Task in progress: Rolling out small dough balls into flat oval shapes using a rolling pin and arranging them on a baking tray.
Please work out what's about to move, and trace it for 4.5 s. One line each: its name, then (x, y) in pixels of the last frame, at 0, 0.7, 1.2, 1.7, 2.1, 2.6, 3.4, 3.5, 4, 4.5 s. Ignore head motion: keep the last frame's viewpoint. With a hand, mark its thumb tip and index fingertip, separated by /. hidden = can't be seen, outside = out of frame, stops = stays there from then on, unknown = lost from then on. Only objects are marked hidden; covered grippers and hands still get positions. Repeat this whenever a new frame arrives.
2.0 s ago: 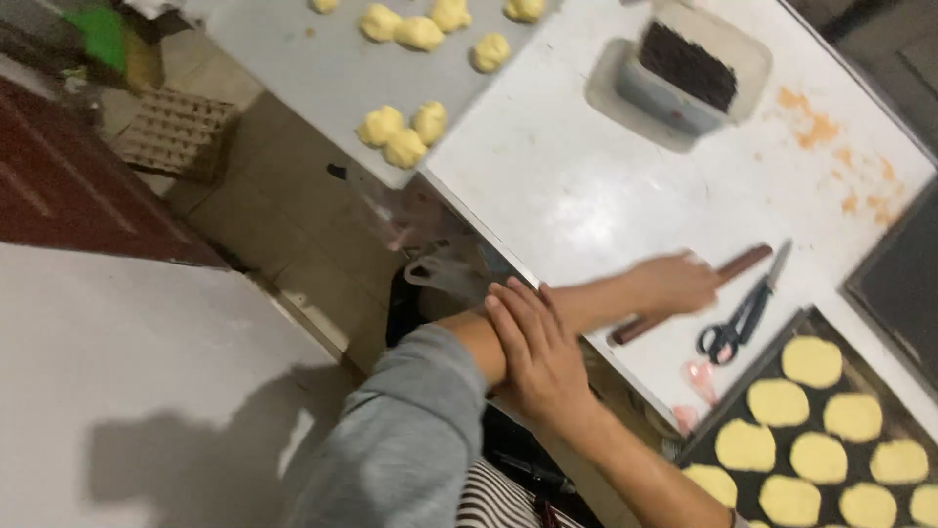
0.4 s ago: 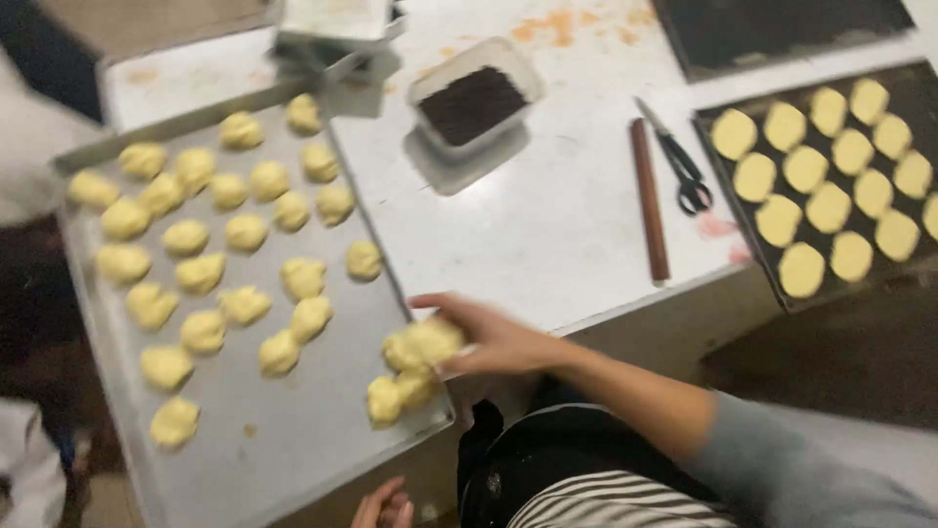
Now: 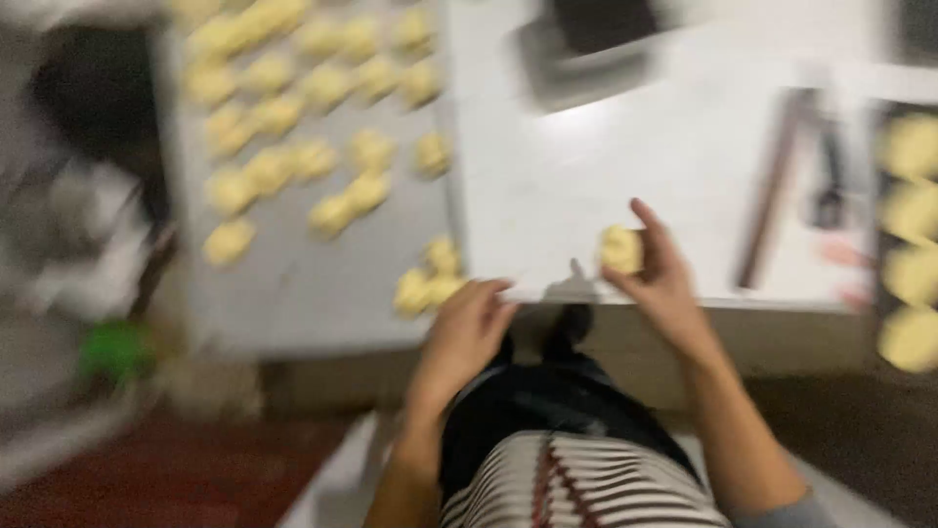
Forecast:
wooden rolling pin: (771, 188) (771, 188) (771, 188) (771, 188) (771, 188) (795, 159) (784, 173) (779, 172) stops
yellow dough piece: (620, 251) (590, 236) (590, 236) (612, 218) (646, 231) (674, 210) (674, 206) (673, 206) stops
yellow dough ball: (412, 293) (352, 315) (271, 209) stops
left hand: (513, 304)/(511, 285) (356, 338)/(351, 305) (243, 243)/(220, 211) (612, 214)/(609, 197) (647, 234)/(637, 215) (706, 272)/(697, 221) (708, 265)/(699, 208) (709, 263)/(700, 207) (610, 192)/(584, 152) (463, 160)/(419, 135)
right hand: (603, 274)/(637, 205) (578, 278)/(603, 210) (622, 251)/(640, 229) (635, 217)/(631, 205) (672, 232)/(671, 216) (758, 218)/(800, 205) (742, 214)/(781, 202) (750, 216)/(782, 202) stops

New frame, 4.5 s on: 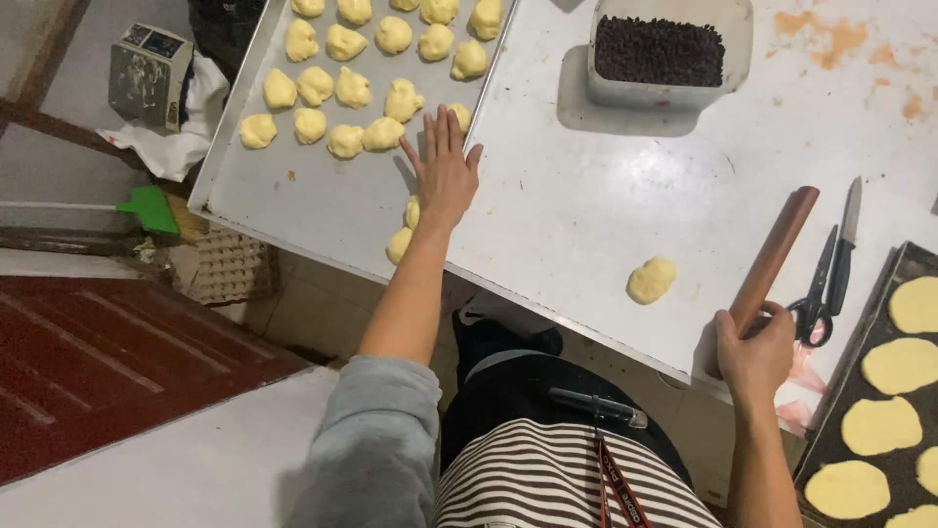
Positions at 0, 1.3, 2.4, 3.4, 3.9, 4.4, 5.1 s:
wooden rolling pin: (764, 276) (762, 270) (764, 271) (774, 287) (771, 279) (768, 274) (781, 289)
left hand: (480, 146)/(451, 110) (415, 0)/outside outside outside outside outside outside
right hand: (724, 315)/(758, 311) (721, 305)/(759, 305) (724, 302)/(762, 306) (733, 318)/(773, 326) (728, 314)/(768, 319) (725, 308)/(763, 314) (739, 321)/(780, 329)

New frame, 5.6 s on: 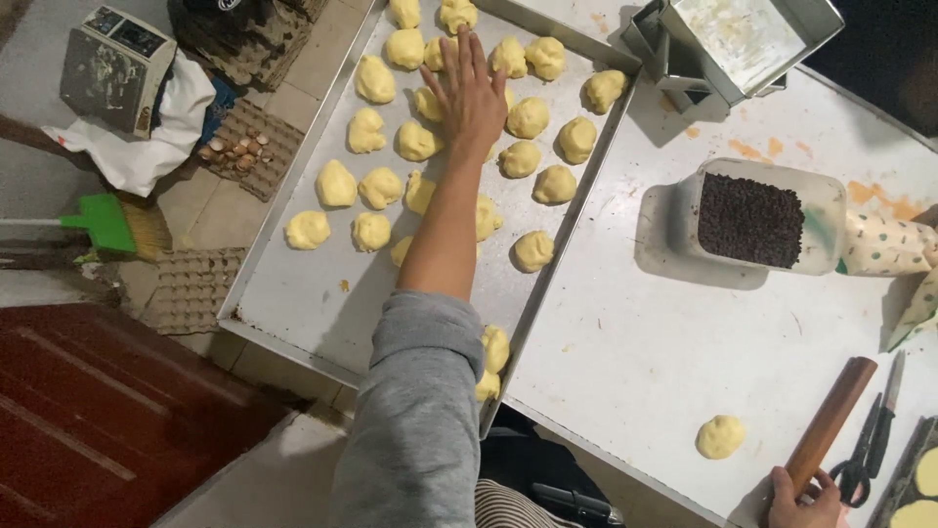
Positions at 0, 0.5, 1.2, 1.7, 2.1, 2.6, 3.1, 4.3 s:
wooden rolling pin: (821, 436) (822, 438) (822, 431) (819, 435) (816, 435) (818, 437) (802, 454) (805, 439)
yellow dough ball: (494, 348) (494, 348) (494, 348) (494, 348) (448, 232) (455, 156) (462, 86) (462, 86)
left hand: (505, 67)/(473, 32) (489, 67)/(452, 36) (467, 123)/(430, 90) (488, 283)/(481, 279) (454, 240)/(441, 207) (470, 95)/(485, 72) (321, 145)/(331, 130) (421, 226)/(413, 185)

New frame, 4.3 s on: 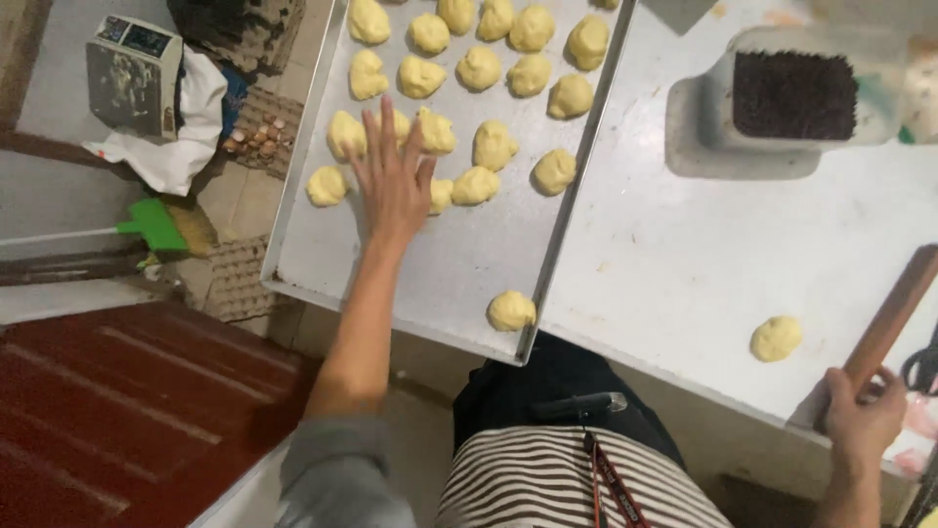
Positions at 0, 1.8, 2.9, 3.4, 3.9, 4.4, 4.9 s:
wooden rolling pin: (879, 334) (894, 330) (919, 368) (852, 325) (798, 314) (807, 286) (777, 328)
yellow dough piece: (775, 337) (775, 337) (807, 369) (833, 365) (815, 341) (820, 331) (794, 328)
left hand: (435, 164)/(421, 123) (632, 258)/(645, 234) (788, 341)/(771, 321) (832, 374)/(854, 329) (796, 274)/(793, 230) (795, 275)/(790, 228) (814, 299)/(793, 256)
right hand: (835, 371)/(877, 372) (834, 374)/(875, 359) (839, 361)/(831, 356) (873, 389)/(891, 365) (846, 303)/(882, 276) (860, 315)/(885, 277) (843, 334)/(869, 307)

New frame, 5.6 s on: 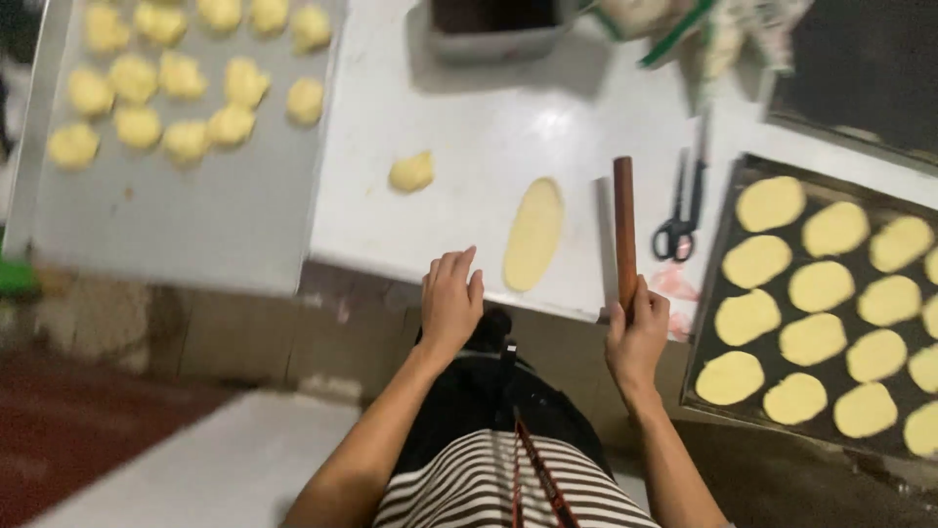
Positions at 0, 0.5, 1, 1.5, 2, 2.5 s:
wooden rolling pin: (626, 242) (643, 233) stops
yellow dough piece: (533, 233) (531, 251) (679, 366) outside outside hidden
left hand: (479, 274)/(475, 248) (539, 208)/(533, 199) (653, 339)/(647, 336) outside outside outside
right hand: (615, 310)/(634, 280) (547, 206)/(556, 201) (732, 368)/(717, 357) outside outside outside

